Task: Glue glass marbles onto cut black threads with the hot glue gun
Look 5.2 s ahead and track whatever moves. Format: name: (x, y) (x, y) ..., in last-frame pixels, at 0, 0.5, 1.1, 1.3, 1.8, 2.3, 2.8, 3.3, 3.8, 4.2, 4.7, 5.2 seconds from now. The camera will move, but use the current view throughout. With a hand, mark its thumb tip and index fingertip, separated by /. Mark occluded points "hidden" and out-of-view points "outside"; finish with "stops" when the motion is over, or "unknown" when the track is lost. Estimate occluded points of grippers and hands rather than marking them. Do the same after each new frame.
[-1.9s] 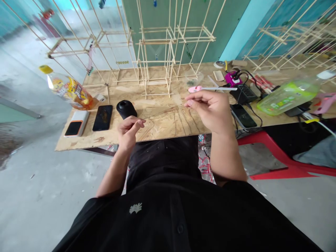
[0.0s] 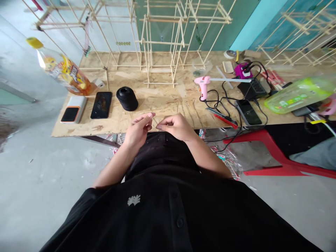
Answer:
red utility knife: (223, 118) (223, 118) (223, 118) (224, 119) (226, 119) (175, 136) (168, 139) (168, 139) (168, 139) (167, 138) (176, 130) (179, 128)
black thread piece: (156, 122) (157, 121) (162, 125) (164, 118) hidden hidden hidden hidden hidden hidden (132, 125) (120, 125)
left hand: (154, 114)/(153, 116) (143, 97)/(143, 100) (151, 102)/(149, 105) (156, 112)/(153, 114) (155, 130)/(153, 131) (153, 145)/(152, 145) (149, 145)/(149, 145) (150, 144)/(150, 145) (150, 143)/(149, 145) (149, 143)/(149, 147) (136, 124)/(134, 127) (117, 124)/(113, 124)
right hand: (153, 127)/(156, 129) (157, 132)/(158, 133) (167, 141)/(167, 142) (202, 119)/(199, 119) (228, 124)/(226, 117) (179, 137)/(175, 135) (174, 140)/(170, 137) (175, 140)/(171, 137) (175, 139)/(171, 137) (175, 138)/(171, 137) (188, 130)/(182, 129) (191, 129)/(185, 128)

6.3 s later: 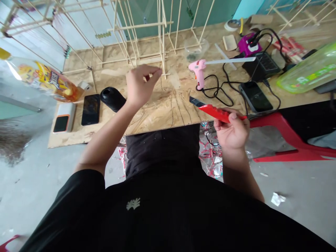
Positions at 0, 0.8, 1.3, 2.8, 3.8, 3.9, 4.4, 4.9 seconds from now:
black thread spool: (113, 99) (113, 99) (113, 99) (121, 110) (123, 127) (123, 127) (114, 121) (108, 84)
red utility knife: (215, 112) (232, 102) (220, 108) (208, 117) stops
black thread piece: (162, 83) (167, 112) stops
black thread piece: hidden hidden hidden hidden (161, 119) (164, 119) (198, 118) (195, 124)
left hand: (161, 70)/(160, 75) (169, 127)/(169, 123) (167, 134)/(169, 127) (128, 120)/(115, 100) (132, 136)/(123, 114) (133, 136)/(124, 114) (121, 132)/(112, 109) (118, 89)/(104, 77)
right hand: (230, 113)/(221, 111) (236, 104)/(236, 98) (222, 112)/(223, 105) (145, 124)/(143, 102) (171, 117)/(170, 119) (179, 116)/(177, 116) (235, 107)/(237, 102) (227, 132)/(221, 127)

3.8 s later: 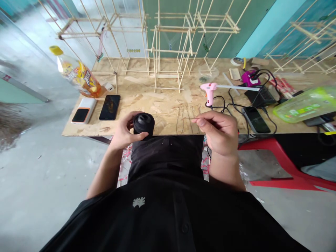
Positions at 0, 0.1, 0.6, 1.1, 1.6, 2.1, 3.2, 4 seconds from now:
black thread spool: (143, 125) (143, 125) (135, 118) (133, 88) (137, 92) stops
black thread piece: (185, 121) (189, 121) (216, 125) (215, 128) (210, 89) (170, 68) (176, 104) (168, 124)
left hand: (149, 134)/(144, 114) (149, 135)/(144, 114) (139, 129)/(135, 108) (140, 93)/(130, 81) (148, 92)/(148, 82) (161, 106)/(168, 107) (153, 114)/(151, 116) (150, 114)/(147, 116)
right hand: (195, 120)/(192, 122) (203, 120)/(199, 120) (250, 119)/(250, 116) (243, 136)/(238, 132) (257, 76)/(245, 80) outside/(159, 24) (205, 82)/(203, 83) (190, 134)/(187, 134)

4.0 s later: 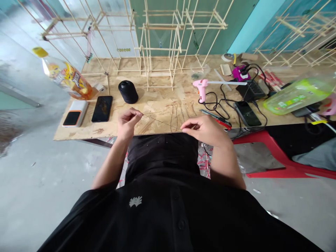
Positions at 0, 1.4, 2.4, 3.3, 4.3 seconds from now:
black thread piece: (161, 122) (153, 137) (145, 138) stops
left hand: (142, 114)/(140, 116) (156, 134)/(154, 136) (135, 117)/(135, 119) stops
right hand: (183, 131)/(181, 131) (151, 140)/(154, 147) (149, 150)/(150, 151) (152, 153)/(153, 155) (152, 152)/(152, 151)

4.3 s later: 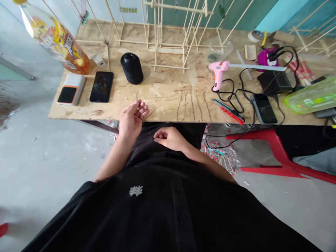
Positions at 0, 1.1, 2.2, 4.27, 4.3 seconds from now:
red utility knife: (229, 112) (231, 115) (168, 132) (160, 130) (160, 130)
black thread piece: (150, 125) hidden hidden (140, 128) (140, 128)
left hand: (139, 100)/(140, 102) (147, 126)/(147, 127) (140, 130)/(141, 132) (139, 127)/(138, 131) (139, 127)/(138, 131)
right hand: (154, 140)/(154, 139) (233, 122)/(235, 112) (175, 137)/(171, 132) (168, 135)/(165, 129) (168, 135)/(165, 129)

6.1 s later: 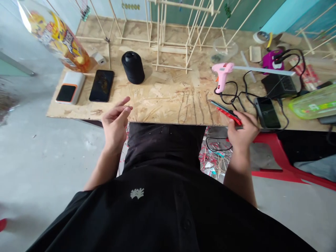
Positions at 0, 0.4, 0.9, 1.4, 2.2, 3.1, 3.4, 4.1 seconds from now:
black thread spool: (133, 67) (133, 67) (133, 67) (133, 70) (129, 51) (129, 38) (130, 32) (137, 34)
black thread piece: (133, 109) (170, 129) (170, 133) (168, 137) (165, 140) (164, 141) (163, 141) (184, 130)
left hand: (132, 107)/(130, 111) (162, 130)/(162, 132) (148, 102)/(147, 100) (140, 77)/(136, 57) (139, 60)/(127, 44) (137, 52)/(134, 38) (143, 36)/(121, 29) (145, 26)/(133, 28)
right hand: (231, 120)/(233, 111) (182, 136)/(180, 126) (172, 134)/(171, 134) (169, 138)/(168, 138) (166, 142)/(164, 141) (165, 143)/(163, 142) (163, 144)/(161, 142) (185, 133)/(182, 132)

